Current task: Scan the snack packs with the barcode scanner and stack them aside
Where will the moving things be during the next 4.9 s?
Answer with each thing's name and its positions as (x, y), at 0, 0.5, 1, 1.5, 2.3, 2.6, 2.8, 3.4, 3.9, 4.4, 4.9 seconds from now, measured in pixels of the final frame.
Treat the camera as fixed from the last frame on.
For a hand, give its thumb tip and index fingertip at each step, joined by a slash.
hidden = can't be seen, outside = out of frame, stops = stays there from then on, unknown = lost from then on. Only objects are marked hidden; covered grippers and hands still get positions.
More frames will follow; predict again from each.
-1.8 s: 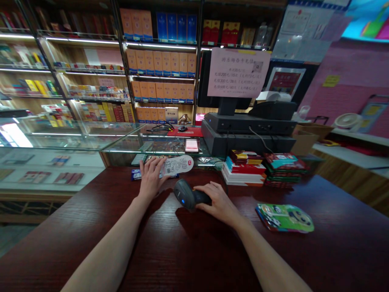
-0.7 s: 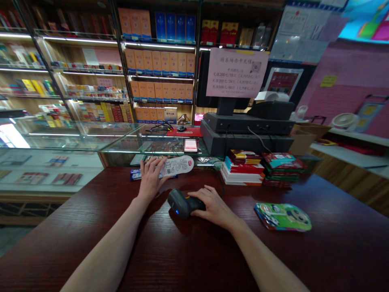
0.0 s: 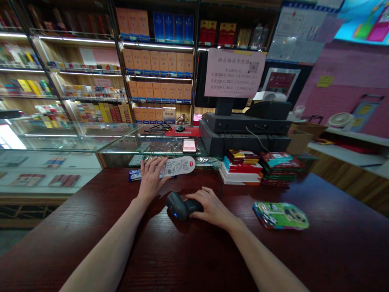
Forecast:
green and yellow panda snack pack with white back: (176, 166) (180, 167) (186, 167) (194, 172) (196, 173) (197, 171) (196, 170) (196, 172) (196, 173) (196, 171) (198, 171)
left hand: (168, 174)/(166, 159) (172, 175)/(170, 159) (176, 176)/(175, 159) (182, 179)/(184, 161) (183, 178)/(185, 161) (179, 173)/(180, 163) (178, 172)/(177, 170) (175, 172)/(177, 175) (177, 173)/(178, 176) (175, 172)/(176, 171) (176, 172)/(180, 167)
right hand: (190, 217)/(186, 199) (189, 219)/(186, 197) (204, 185)/(201, 179) (214, 177)/(213, 168) (216, 176)/(215, 169) (217, 175)/(215, 169) (217, 174)/(214, 167) (214, 175)/(211, 168) (207, 180)/(211, 167) (207, 180)/(212, 167) (209, 179)/(215, 167)

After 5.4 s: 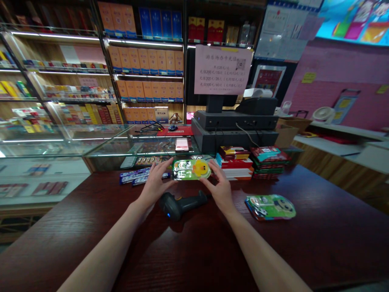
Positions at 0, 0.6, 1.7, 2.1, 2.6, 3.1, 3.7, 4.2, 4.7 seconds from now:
green and yellow panda snack pack with white back: (191, 170) (190, 171) (218, 173) (245, 181) (267, 190) (274, 198) (275, 202) stops
left hand: (174, 180)/(173, 159) (173, 183)/(175, 163) (199, 186)/(202, 165) (225, 192)/(229, 172) (247, 202)/(249, 181) (260, 210)/(256, 188) (264, 214)/(257, 192) (264, 214)/(257, 192) (265, 214)/(255, 190)
right hand: (202, 178)/(207, 163) (200, 180)/(204, 164) (231, 182)/(235, 166) (259, 189)/(262, 173) (283, 199)/(284, 183) (289, 206)/(289, 191) (291, 209)/(289, 195) (292, 209)/(289, 195) (296, 200)/(289, 191)

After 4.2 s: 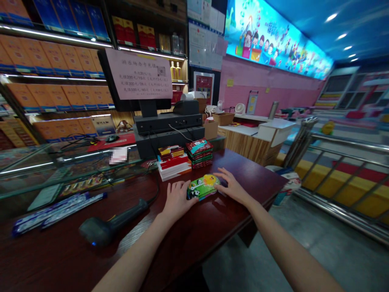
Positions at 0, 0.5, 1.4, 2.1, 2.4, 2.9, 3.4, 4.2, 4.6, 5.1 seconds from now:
long blue and white snack stick pack: hidden hidden (71, 209) (71, 209) (71, 209) (72, 208) (76, 209) (90, 198) (100, 197) (99, 195)
left hand: (196, 198)/(191, 182) (195, 198)/(188, 181) (144, 188)/(141, 175) (90, 198)/(87, 189) (80, 206)/(76, 197) (71, 214)/(70, 207) (72, 216)/(79, 209) (82, 205)/(83, 188) (86, 206)/(85, 191) (81, 206)/(80, 192)
right hand: (215, 186)/(214, 175) (214, 178)/(211, 172) (177, 180)/(175, 173) (138, 189)/(136, 182) (127, 192)/(124, 186) (124, 196)/(121, 190) (127, 196)/(124, 190) (128, 196)/(121, 183) (125, 194)/(120, 184) (122, 193)/(119, 185)

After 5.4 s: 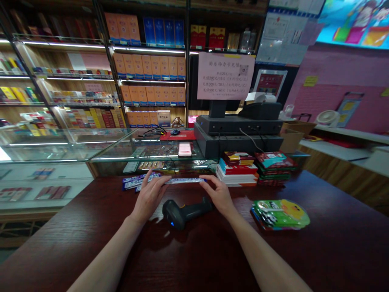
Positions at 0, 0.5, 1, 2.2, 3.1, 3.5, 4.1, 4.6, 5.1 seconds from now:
black barcode scanner: (183, 213) (183, 213) (183, 213) (181, 213) (184, 197) (184, 197) (182, 202) (180, 211) (183, 211)
long blue and white snack stick pack: (184, 181) (185, 183) (182, 183) (165, 178) (158, 175) (158, 175) (158, 175) (159, 175) (167, 177)
left hand: (166, 186)/(172, 179) (168, 186)/(175, 181) (171, 187)/(175, 177) (157, 182)/(159, 174) (152, 180)/(154, 172) (151, 179)/(152, 172) (151, 179)/(152, 171) (152, 179)/(153, 171) (159, 181)/(160, 172)
right hand: (202, 182)/(200, 179) (201, 179)/(201, 185) (198, 180)/(197, 187) (190, 225)/(187, 202) (190, 208)/(187, 191) (190, 209)/(187, 193) (188, 214)/(185, 196) (188, 225)/(183, 204) (191, 198)/(187, 192)

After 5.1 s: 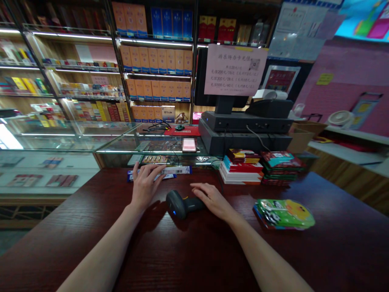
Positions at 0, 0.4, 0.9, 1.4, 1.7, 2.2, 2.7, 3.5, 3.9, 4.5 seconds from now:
long blue and white snack stick pack: (172, 170) (182, 175) (185, 178) (187, 173) (185, 173) (186, 175) (189, 172) (219, 178) (241, 181) (260, 186)
left hand: (163, 174)/(165, 166) (170, 178)/(174, 170) (173, 179)/(176, 169) (167, 174)/(167, 166) (166, 172)/(165, 166) (167, 172)/(167, 171) (169, 175)/(169, 173) (198, 183)/(201, 177) (221, 189)/(225, 183) (241, 192)/(245, 187)
right hand: (194, 192)/(190, 186) (203, 180)/(201, 173) (202, 180)/(202, 180) (205, 179)/(203, 178) (205, 181)/(202, 179) (208, 179)/(204, 176) (209, 181)/(208, 171) (241, 179)/(233, 175) (263, 183)/(255, 178) (282, 180)/(273, 184)

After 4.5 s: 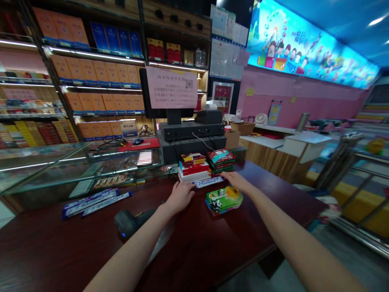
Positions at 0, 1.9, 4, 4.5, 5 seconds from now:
long blue and white snack stick pack: (208, 182) (216, 182) stops
long blue and white snack stick pack: (108, 204) (108, 204) (106, 204) (131, 203) (141, 201)
left hand: (192, 192)/(196, 187) (196, 190)/(203, 184) (104, 211)/(110, 203) (115, 209)/(126, 203) (129, 206)/(134, 194)
right hand: (222, 173)/(218, 178) (225, 174)/(223, 178) (133, 194)/(132, 200) (142, 204)/(138, 198) (155, 199)/(146, 193)

